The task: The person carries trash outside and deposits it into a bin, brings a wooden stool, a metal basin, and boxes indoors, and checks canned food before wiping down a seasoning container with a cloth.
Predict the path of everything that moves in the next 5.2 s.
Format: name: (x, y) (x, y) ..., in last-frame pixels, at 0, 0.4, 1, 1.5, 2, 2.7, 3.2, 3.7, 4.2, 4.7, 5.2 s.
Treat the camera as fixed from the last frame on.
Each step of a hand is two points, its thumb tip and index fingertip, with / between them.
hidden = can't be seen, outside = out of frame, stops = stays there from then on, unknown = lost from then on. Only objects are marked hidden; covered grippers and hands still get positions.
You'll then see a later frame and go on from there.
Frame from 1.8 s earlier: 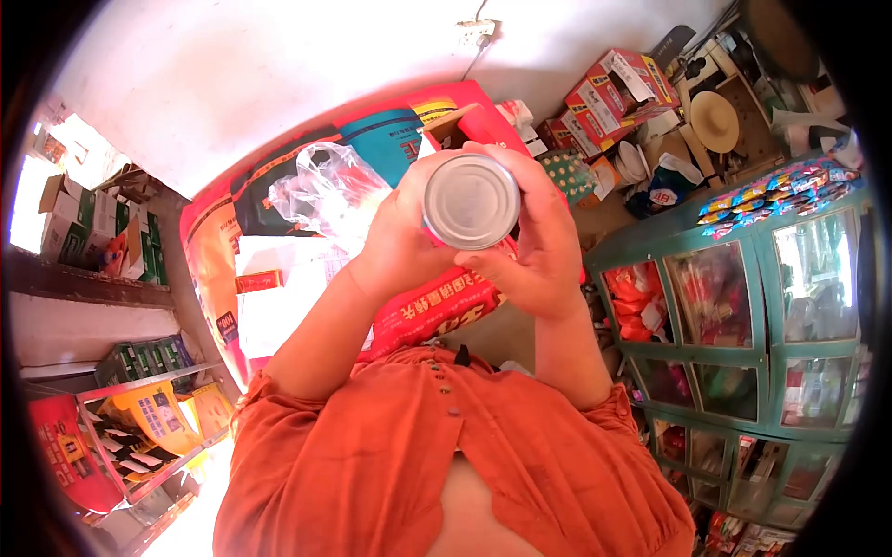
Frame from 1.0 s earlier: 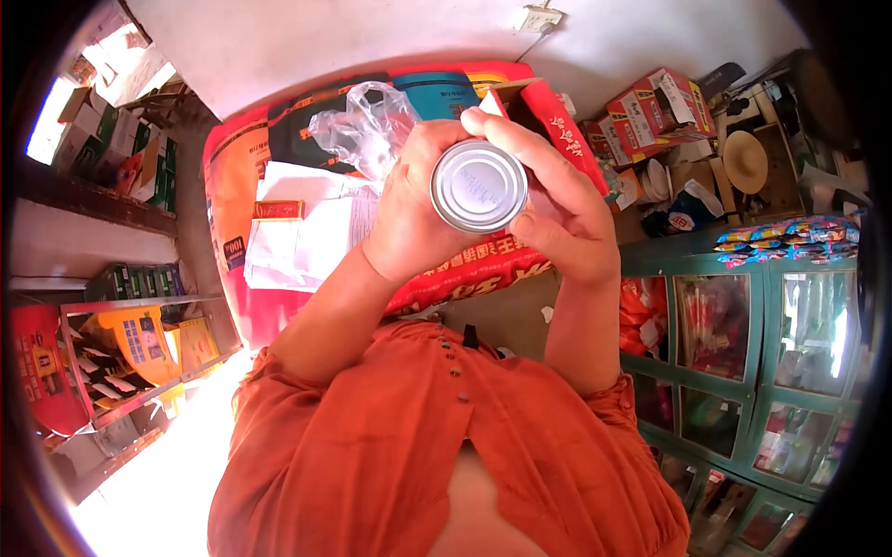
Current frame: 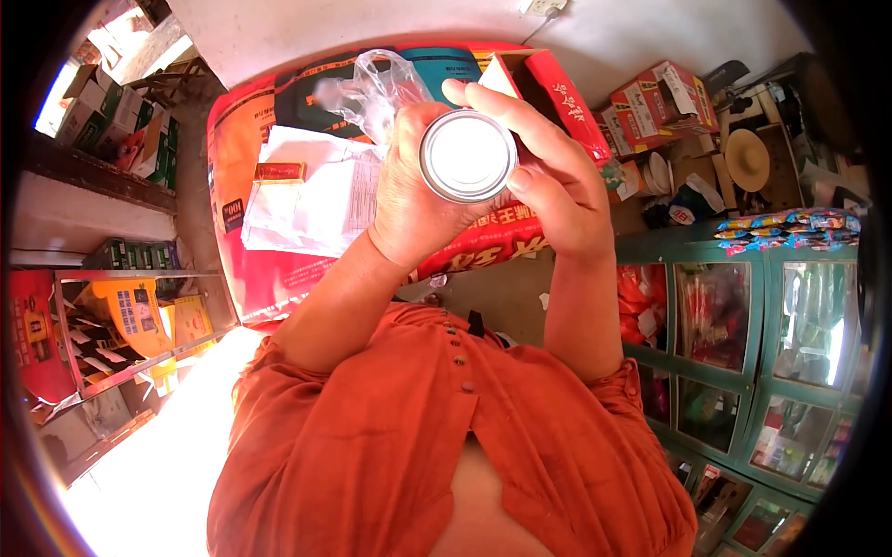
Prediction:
white and pink porridge can: (467, 156) (469, 165) (461, 156) (495, 138) (478, 147) (473, 124) (454, 118) (556, 64) (566, 120) (559, 140) (559, 140)
red porridge carton: (546, 100) (546, 100) (546, 100) (546, 100) (546, 100) (546, 100) (546, 100) (541, 148) (544, 122) (541, 131) (578, 153)
left hand: (502, 186)/(453, 123) (509, 193)/(461, 131) (521, 201)/(483, 132) (441, 110)/(511, 119) (455, 111)/(501, 117) (432, 103)/(494, 113) (417, 81)/(455, 91) (538, 84)/(524, 40) (551, 133)/(550, 96) (503, 89)/(488, 55) (566, 124)/(561, 91)
right hand: (517, 175)/(476, 93) (518, 185)/(477, 104) (514, 159)/(477, 102) (523, 131)/(508, 105) (465, 126)/(472, 76) (489, 110)/(478, 78) (478, 102)/(473, 82) (562, 156)/(591, 135) (548, 169)/(591, 144) (561, 186)/(584, 167) (591, 209)/(601, 195)

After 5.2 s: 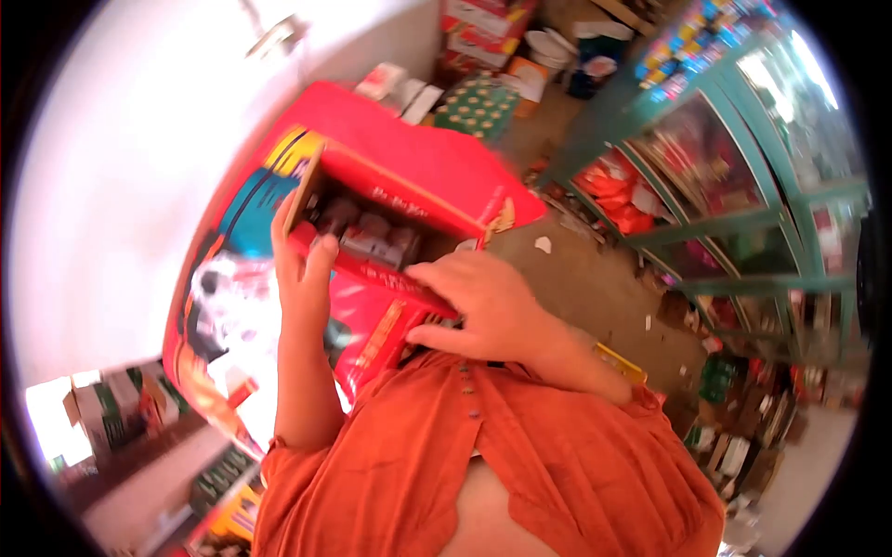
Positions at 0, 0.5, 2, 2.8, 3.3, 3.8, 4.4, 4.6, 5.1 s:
red porridge carton: (379, 240) (634, 239) (691, 359) (730, 409) (775, 413) (790, 408) (800, 405) (802, 409) (805, 420)
left hand: (332, 244)/(305, 198) (653, 179)/(639, 131) (681, 263)/(675, 260) (740, 330)/(735, 326) (762, 375)/(754, 368) (785, 380)/(778, 389) (792, 379)/(785, 386) (796, 383)/(789, 389) (799, 399)/(793, 402)
right hand: (425, 320)/(429, 282) (639, 240)/(621, 248) (687, 369)/(683, 363) (723, 416)/(721, 412) (767, 418)/(765, 414) (796, 412)/(792, 409) (805, 414)/(799, 411) (804, 421)/(799, 417) (803, 435)/(799, 429)

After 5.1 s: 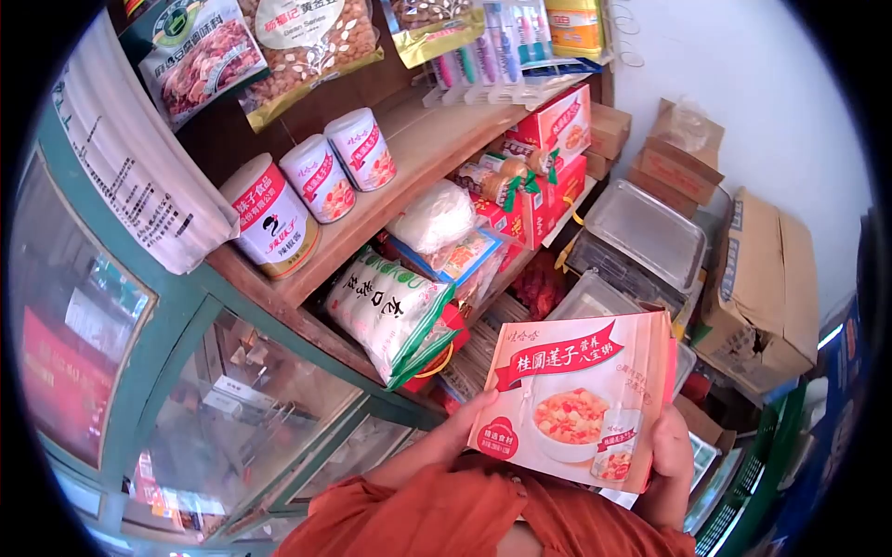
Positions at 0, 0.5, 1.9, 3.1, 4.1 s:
red porridge carton: (578, 400) (555, 374) (778, 276) (765, 276) (765, 276)
left hand: (495, 393)/(519, 393) (475, 372)/(506, 372) (515, 337)/(547, 350) (473, 382)/(480, 396) (554, 329)/(580, 331)
right hand: (657, 424)/(627, 407) (665, 363)/(664, 341) (765, 301)/(764, 295) (589, 393)/(587, 378) (578, 334)/(577, 312)

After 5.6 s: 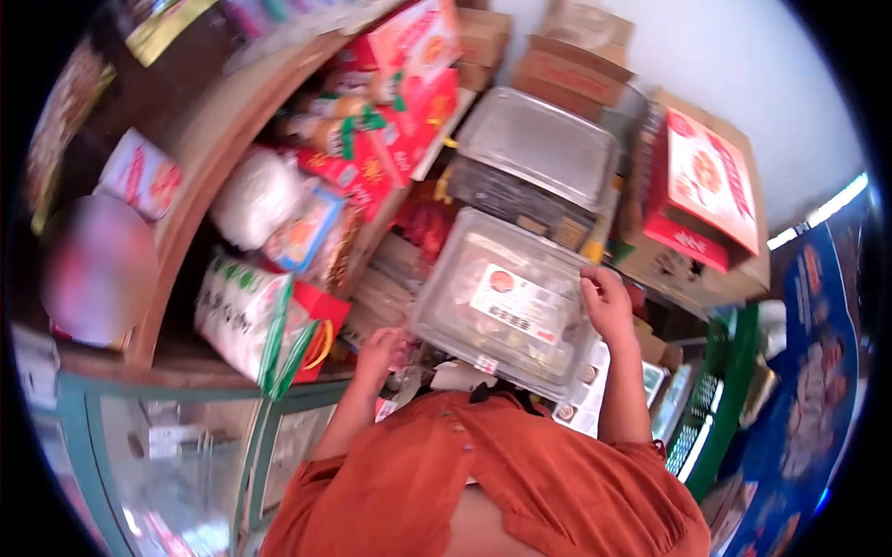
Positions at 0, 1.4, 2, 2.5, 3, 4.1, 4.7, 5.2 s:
white and pink porridge can: (141, 174) (141, 174) (141, 174) (141, 168) (190, 411) (367, 317) (520, 301) hidden
white and pink porridge can: (117, 230) (117, 230) (117, 230) (117, 230) (117, 230) (462, 269) (557, 310) hidden

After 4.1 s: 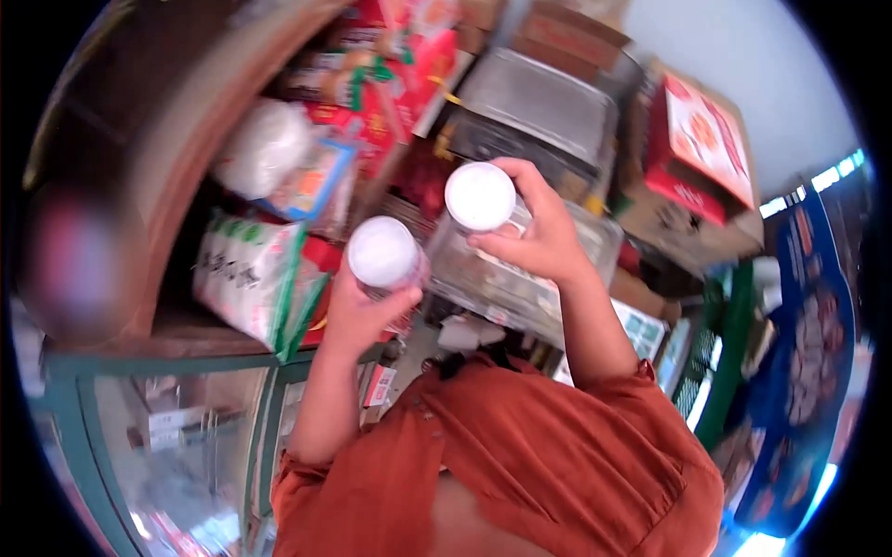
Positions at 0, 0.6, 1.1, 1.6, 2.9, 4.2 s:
white and pink porridge can: (386, 260) (528, 249) hidden hidden hidden hidden
white and pink porridge can: (486, 203) (566, 257) hidden hidden hidden hidden
large red and white chili sauce can: (88, 258) (88, 258) (88, 258) (86, 251) (314, 529) outside
left hand: (417, 296)/(387, 241) (528, 268)/(518, 229) (436, 324)/(425, 292) (336, 410)/(325, 388) outside/(284, 531) outside
right hand: (479, 240)/(492, 169) (558, 277)/(582, 241) (356, 221)/(343, 146) (69, 313)/(58, 196) (251, 519)/(253, 491) outside

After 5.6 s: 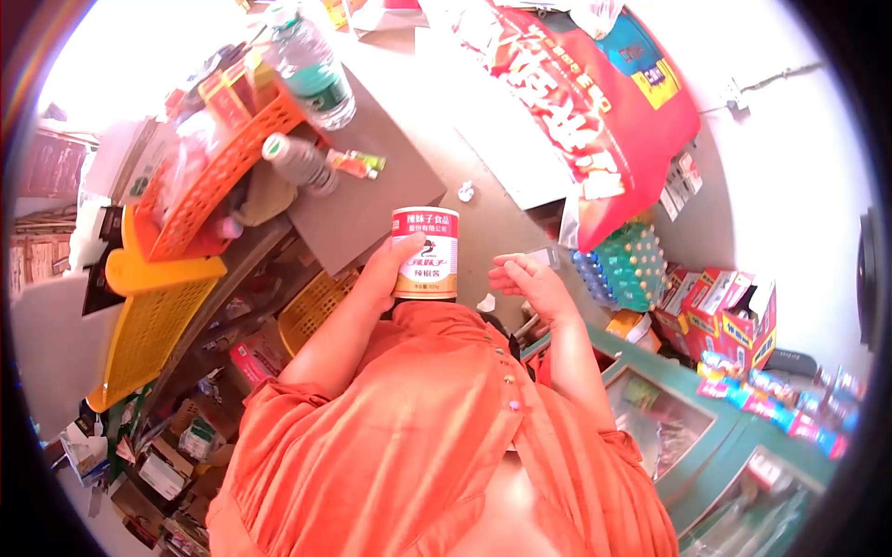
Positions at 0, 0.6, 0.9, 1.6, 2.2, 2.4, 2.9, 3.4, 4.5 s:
large red and white chili sauce can: (425, 253) (469, 130) (434, 89) (316, 12) (254, 18) (247, 29) (252, 36) (247, 30) (245, 36)
dark wet cloth: hidden hidden hidden hidden (255, 72) (235, 34) (228, 31) (247, 67) (232, 46)
left hand: (420, 238)/(431, 238) (455, 118)/(458, 124) (420, 80)/(422, 84) (320, 2)/(303, 27) (250, 12)/(249, 32) (242, 24)/(242, 42) (253, 25)/(245, 52) (248, 19)/(242, 47) (254, 26)/(233, 49)
right hand: (509, 263)/(496, 261) (538, 93)/(529, 101) (447, 31)/(442, 40) (261, 39)/(264, 45) (256, 63)/(259, 69) (238, 25)/(237, 33) (232, 23)/(232, 27) (245, 66)/(247, 71) (235, 42)/(233, 47)

